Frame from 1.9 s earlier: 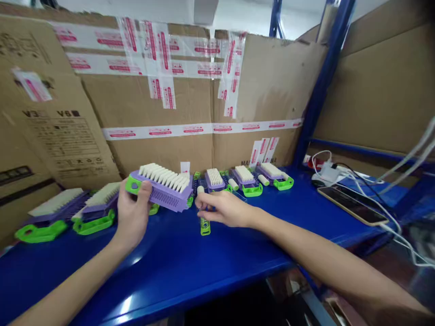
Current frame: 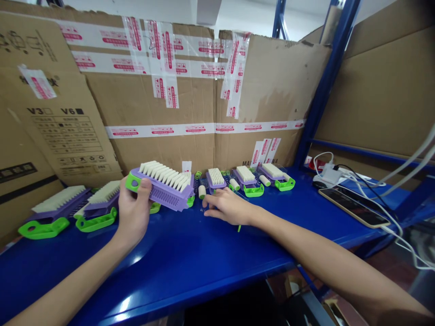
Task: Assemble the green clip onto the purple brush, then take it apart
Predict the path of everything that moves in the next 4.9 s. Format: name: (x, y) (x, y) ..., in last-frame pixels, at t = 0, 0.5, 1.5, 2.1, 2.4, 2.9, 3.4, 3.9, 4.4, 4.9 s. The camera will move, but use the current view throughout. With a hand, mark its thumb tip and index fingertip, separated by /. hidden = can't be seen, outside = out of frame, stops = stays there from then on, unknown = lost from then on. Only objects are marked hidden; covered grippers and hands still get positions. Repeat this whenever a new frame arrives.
purple brush with white bristles: (163, 186) (164, 189) (178, 220) (183, 218) (186, 217) (189, 218) (189, 216) (190, 213) stops
green handle clip: (133, 183) (132, 182) (174, 193) (180, 194) (182, 196) (187, 200) (187, 199) (183, 198) stops
left hand: (147, 178)/(143, 177) (142, 176)/(149, 177) (186, 199)/(180, 181) (189, 205)/(180, 181) (190, 209)/(182, 183) (194, 217)/(183, 187) (192, 214)/(186, 186) (201, 230)/(199, 213) (201, 228)/(195, 220) (199, 227)/(196, 217)
right hand: (204, 215)/(205, 209) (201, 214)/(204, 210) (196, 213)/(196, 182) (192, 219)/(194, 184) (194, 218)/(194, 183) (189, 234)/(197, 189) (191, 223)/(205, 207) (190, 219)/(208, 207) (192, 215)/(209, 207) (195, 211)/(208, 208)

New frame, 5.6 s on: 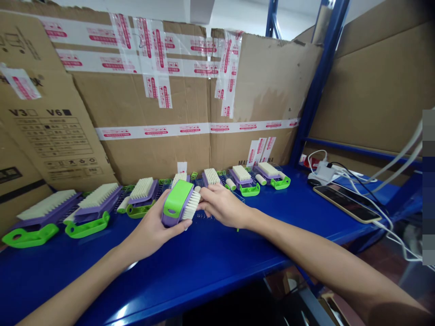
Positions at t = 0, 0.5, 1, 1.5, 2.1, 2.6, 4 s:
green handle clip: (177, 198) (176, 195) (182, 194) (187, 194) (191, 199) stops
left hand: (192, 217)/(186, 198) (187, 214)/(177, 186) (187, 210)/(179, 184) (189, 211)/(181, 185) stops
right hand: (195, 205)/(204, 210) (197, 203)/(204, 209) (195, 209)/(194, 191) (189, 210)/(200, 194) (190, 218)/(192, 183) (191, 221)/(191, 181) (191, 224)/(190, 179)

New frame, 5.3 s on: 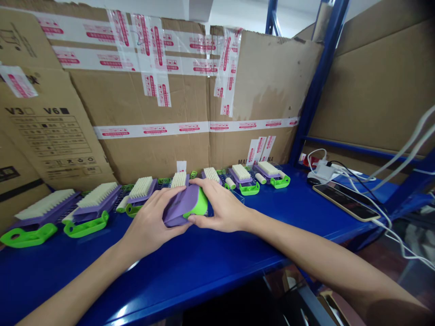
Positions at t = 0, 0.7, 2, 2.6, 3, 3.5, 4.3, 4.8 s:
green handle clip: (199, 206) (200, 207) (201, 207) (202, 209) (201, 212) (201, 214) stops
right hand: (186, 223)/(188, 183) (187, 224)/(187, 185) (194, 220)/(187, 188) (195, 220)/(186, 194) (197, 220)/(187, 197) (199, 220)/(188, 198) (199, 220)/(186, 198) (199, 220)/(184, 196)

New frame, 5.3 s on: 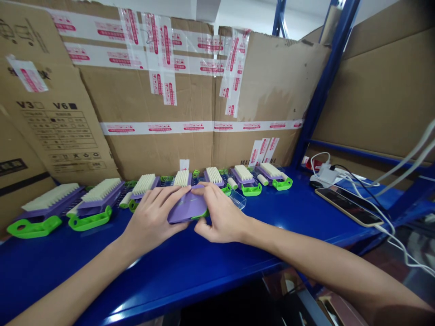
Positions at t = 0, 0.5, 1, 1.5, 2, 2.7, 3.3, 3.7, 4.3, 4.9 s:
right hand: (200, 220)/(190, 194) (201, 220)/(190, 196) (201, 220)/(191, 197) (199, 221)/(191, 198) (189, 226)/(189, 195) (202, 220)/(190, 197) (204, 219)/(193, 198) (201, 218)/(193, 196) (188, 226)/(188, 192) (200, 221)/(190, 192)

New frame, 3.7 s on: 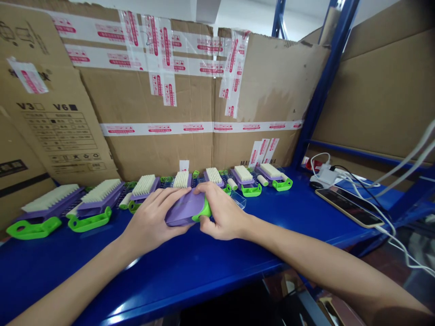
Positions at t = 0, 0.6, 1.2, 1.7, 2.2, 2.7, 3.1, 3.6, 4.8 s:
green handle clip: (204, 210) (203, 212) (203, 214) (202, 214) (203, 213) (204, 207) (205, 206) (208, 206) (211, 198)
right hand: (201, 219)/(193, 197) (188, 227)/(188, 193) (200, 222)/(190, 193) (201, 221)/(192, 196) (202, 220)/(194, 199) (197, 218)/(194, 191) (187, 228)/(193, 185) (192, 223)/(195, 188) (196, 214)/(201, 185)

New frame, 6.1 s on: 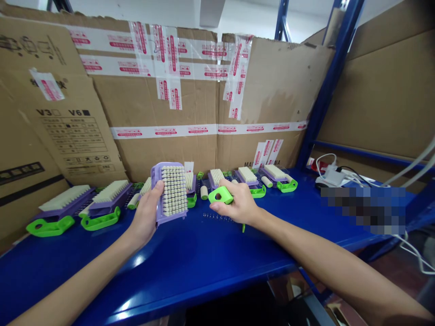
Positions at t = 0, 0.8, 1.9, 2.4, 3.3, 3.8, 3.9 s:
green handle clip: (220, 196) (218, 198) (214, 192) (214, 191) (217, 185) stops
right hand: (206, 206)/(221, 198) (202, 210)/(216, 198) (206, 196)/(210, 186) (207, 195)/(210, 185) (214, 188)/(212, 180) (209, 188)/(210, 175) (209, 188)/(211, 176)

